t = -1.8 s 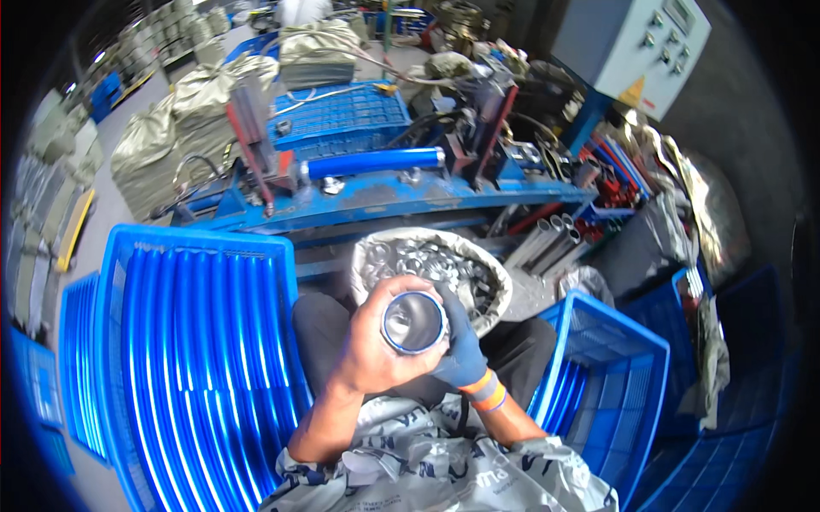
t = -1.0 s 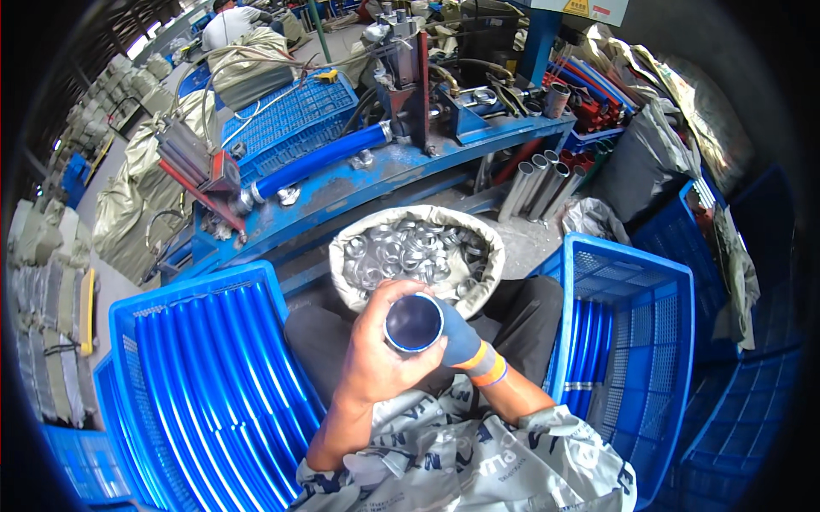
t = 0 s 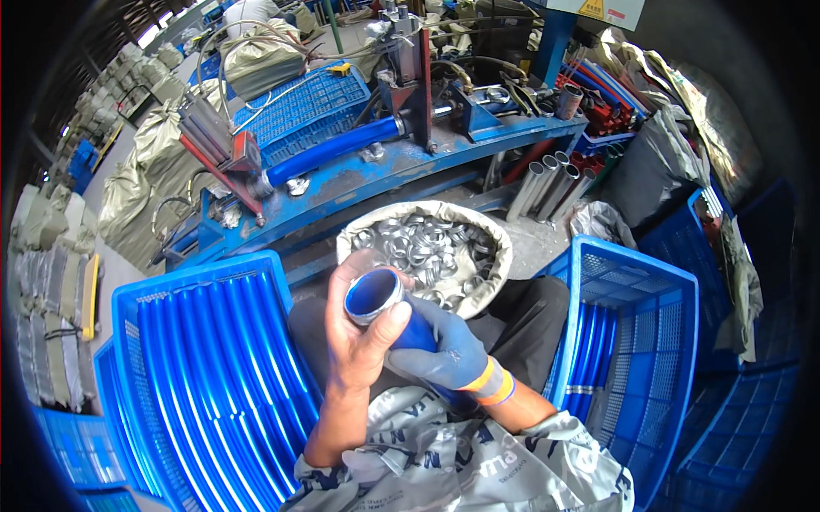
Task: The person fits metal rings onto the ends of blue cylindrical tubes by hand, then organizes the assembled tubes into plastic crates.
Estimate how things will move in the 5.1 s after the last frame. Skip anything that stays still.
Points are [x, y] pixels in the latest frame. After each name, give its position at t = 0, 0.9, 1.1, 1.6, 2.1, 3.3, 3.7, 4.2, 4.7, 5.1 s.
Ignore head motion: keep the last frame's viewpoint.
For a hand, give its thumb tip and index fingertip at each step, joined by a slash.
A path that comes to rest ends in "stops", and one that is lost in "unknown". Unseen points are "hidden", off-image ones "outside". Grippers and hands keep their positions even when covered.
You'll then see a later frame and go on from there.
blue tube with metal end rings: [404, 325] [405, 302] [404, 304] [404, 317] [390, 312] [372, 312] [379, 316] [620, 263] [606, 423] [595, 429]
blue tube with metal end rings: [333, 150] [333, 150] [333, 150] [333, 150] [333, 150] [333, 150] [333, 150] [333, 150] [301, 135] [372, 149]
left hand: [407, 312]/[370, 251] [395, 309]/[342, 251] [400, 323]/[350, 259] [370, 302]/[333, 264] [364, 307]/[327, 261] [295, 284]/[287, 234] [285, 227]/[305, 192] [317, 157]/[299, 139] [312, 167]/[291, 158] [367, 182]/[360, 184]
right hand: [394, 364]/[394, 299] [408, 356]/[397, 301] [402, 350]/[394, 296] [410, 366]/[393, 336] [390, 355]/[384, 305] [408, 376]/[386, 326] [423, 392]/[405, 374] [571, 347]/[595, 326] [592, 456]/[610, 457] [605, 458]/[614, 454]

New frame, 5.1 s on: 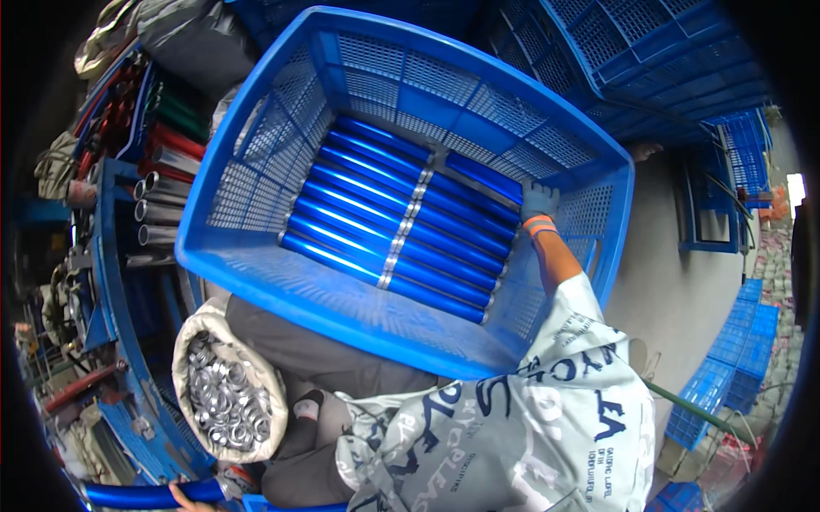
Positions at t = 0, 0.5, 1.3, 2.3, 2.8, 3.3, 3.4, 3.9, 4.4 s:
blue tube with metal end rings: [154, 495] [133, 403] [323, 257] hidden hidden hidden hidden hidden hidden
left hand: [174, 485]/[177, 479] [149, 410]/[140, 372] [249, 268]/[236, 258] [232, 302]/[218, 291] outside outside outside outside outside
right hand: [531, 197]/[531, 183] [409, 225]/[408, 209] [364, 276]/[362, 243] [161, 287]/[148, 277] [232, 381]/[206, 377] [225, 373]/[212, 369] [227, 373]/[209, 370] [227, 372]/[216, 363] [205, 461]/[212, 464]

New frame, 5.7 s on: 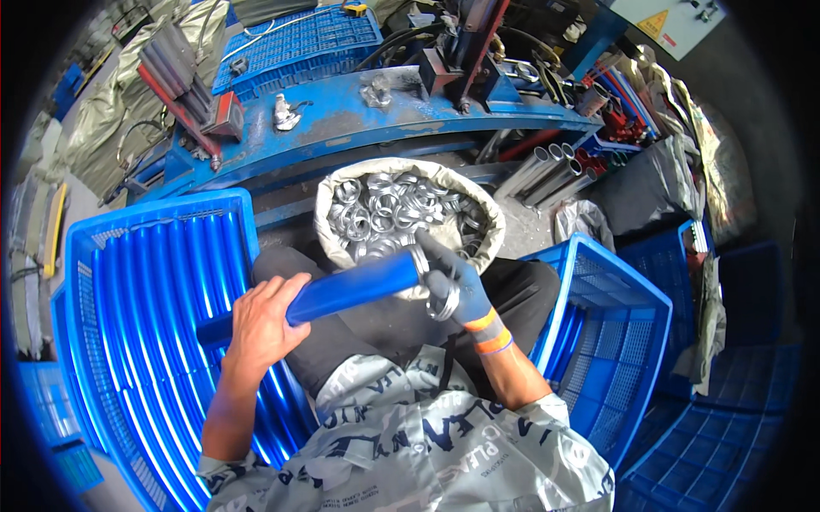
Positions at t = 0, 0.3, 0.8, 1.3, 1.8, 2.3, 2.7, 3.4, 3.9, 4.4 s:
blue metal tube: [320, 297] [259, 283] [306, 285] [312, 263] [339, 103] [332, 84] stops
blue metal tube: hidden hidden hidden hidden hidden hidden hidden [204, 421] [272, 418] [298, 310]
silver metal ring: [419, 260] [122, 244] [169, 303] [203, 278] [229, 126] [239, 110] [248, 112] stops
silver metal ring: [443, 302] [419, 272] [419, 271] [402, 253] [422, 92] [410, 73] stops
left hand: [302, 321]/[305, 277] [274, 287]/[265, 262] [275, 289]/[282, 269] [279, 263]/[295, 250] [327, 100]/[330, 105] [323, 80]/[325, 94] [551, 215]/[552, 183] [375, 426]/[371, 407] [297, 416]/[276, 414] [299, 343]/[283, 295]
right hand: [430, 276]/[421, 243] [432, 267]/[418, 269] [425, 288]/[426, 250] [441, 254]/[431, 230] [416, 270]/[425, 250] [416, 264]/[422, 243] [409, 273]/[416, 245] [415, 273]/[426, 256] [421, 280]/[429, 271] [432, 276]/[406, 253]

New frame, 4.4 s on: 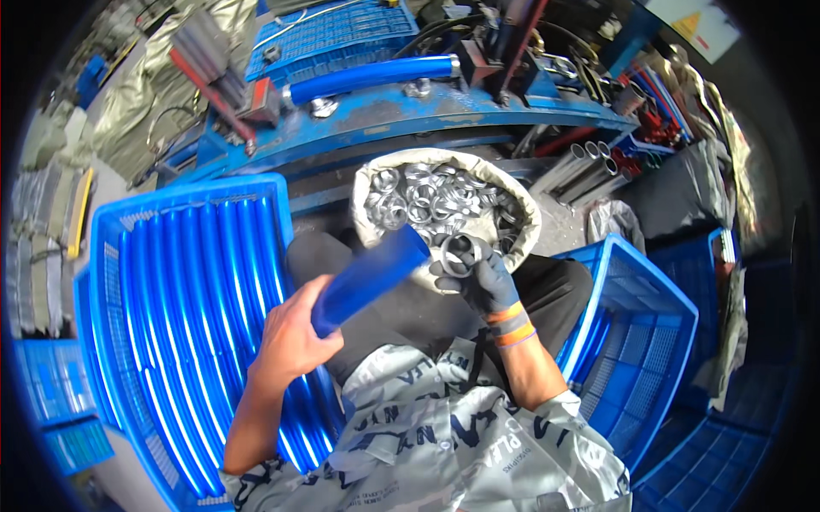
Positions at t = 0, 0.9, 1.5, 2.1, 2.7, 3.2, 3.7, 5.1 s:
blue metal tube: [372, 74] [372, 74] [372, 74] [372, 74] [372, 74] [372, 74] [367, 68] [643, 326]
blue metal tube: [346, 294] [363, 293] [322, 286] [343, 271] [345, 271] [335, 245] [294, 209] [326, 57]
silver metal ring: [460, 252] [453, 251] [194, 226] [215, 299] [202, 297] [207, 277] [187, 260] hidden
silver metal ring: hidden hidden hidden [459, 253] [462, 253] [440, 223] [393, 168] hidden
left hand: [340, 329]/[326, 279] [346, 320]/[349, 272] [276, 272]/[302, 256] [289, 283]/[306, 257] [303, 282]/[309, 260] [290, 261]/[306, 239] [250, 244]/[267, 222] [332, 63]/[345, 72]
right hand: [483, 266]/[456, 241] [466, 266]/[460, 227] [495, 250]/[494, 247] [467, 275]/[464, 236] [467, 283]/[467, 227] [459, 254]/[454, 199] [397, 64]/[395, 41] [611, 329]/[620, 321]

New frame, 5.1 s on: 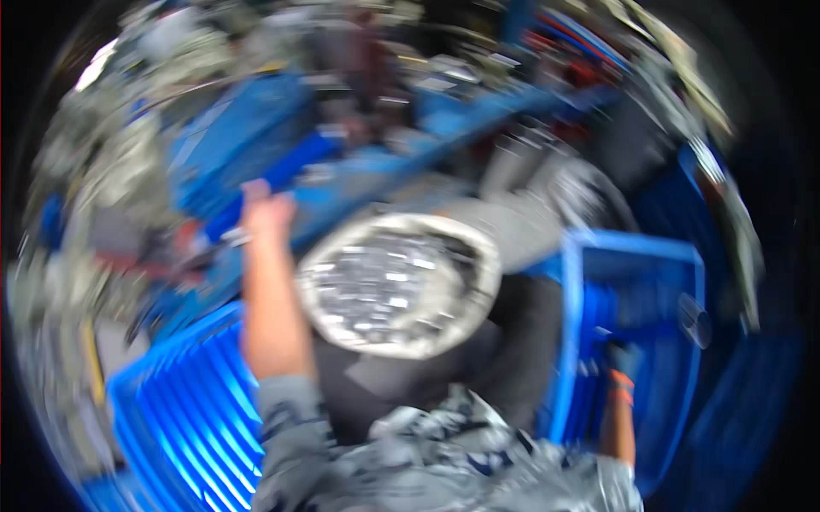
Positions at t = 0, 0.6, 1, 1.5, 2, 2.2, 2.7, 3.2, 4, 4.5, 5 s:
blue metal tube: [653, 335] [574, 344] [572, 338] hidden hidden hidden hidden hidden hidden hidden hidden
blue metal tube: [269, 187] [298, 182] stops
blue metal tube: hidden hidden hidden hidden hidden hidden hidden hidden [179, 409] [211, 361] [322, 350]
white sack of metal rings: [398, 285] [398, 285] [398, 285] [403, 289] [415, 286] [402, 285] [414, 288] [397, 295] [412, 288] stops
left hand: [277, 187]/[294, 188] [260, 313]/[257, 311] [292, 339]/[284, 337] [334, 299]/[313, 298] [330, 300]/[331, 294] [326, 303]/[328, 298] [329, 294]/[334, 288] [330, 318]/[319, 311] [189, 397]/[164, 406] [220, 376]/[198, 365] [324, 369]/[305, 346]
right hand: [619, 350]/[628, 337] [559, 374]/[572, 373] [579, 346]/[586, 341] [480, 260]/[490, 230] [485, 252]/[489, 244] [457, 249]/[457, 237] [477, 263]/[487, 243] [430, 280]/[439, 252] [431, 285]/[436, 270] [446, 285]/[447, 278] [435, 290]/[432, 291]

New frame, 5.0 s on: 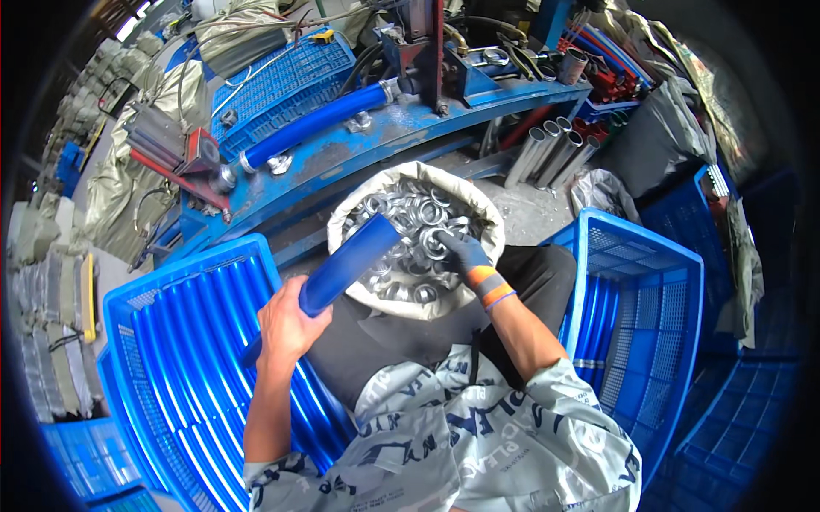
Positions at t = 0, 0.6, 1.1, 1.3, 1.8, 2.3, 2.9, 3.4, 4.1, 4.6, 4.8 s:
blue metal tube: [327, 284] [331, 285] [331, 287] [331, 286] [342, 253] [335, 305] [329, 312] [255, 301] [304, 308] [302, 292] [292, 276]
silver metal ring: [436, 243] [428, 233] [423, 236] [423, 242] [428, 247] [425, 254] [407, 261] [214, 221] [198, 346] [204, 328] [209, 319]
silver metal ring: hidden hidden hidden hidden hidden hidden hidden [422, 243] [411, 267] [394, 253] [370, 235]
left hand: [327, 305]/[309, 280] [326, 305]/[309, 281] [327, 308]/[308, 282] [328, 307]/[308, 277] [371, 295]/[359, 263] [324, 331]/[318, 295] [322, 335]/[314, 300] [297, 327]/[275, 298] [284, 316]/[288, 295] [280, 301]/[289, 282] [257, 292]/[279, 272]
right hand: [443, 235]/[438, 237] [457, 234]/[429, 218] [439, 244]/[428, 226] [428, 258]/[421, 237] [438, 246]/[419, 226] [431, 281]/[417, 226] [419, 286]/[401, 235] [426, 266]/[420, 255] [419, 286]/[407, 244] [405, 275]/[391, 231] [382, 172]/[377, 152]

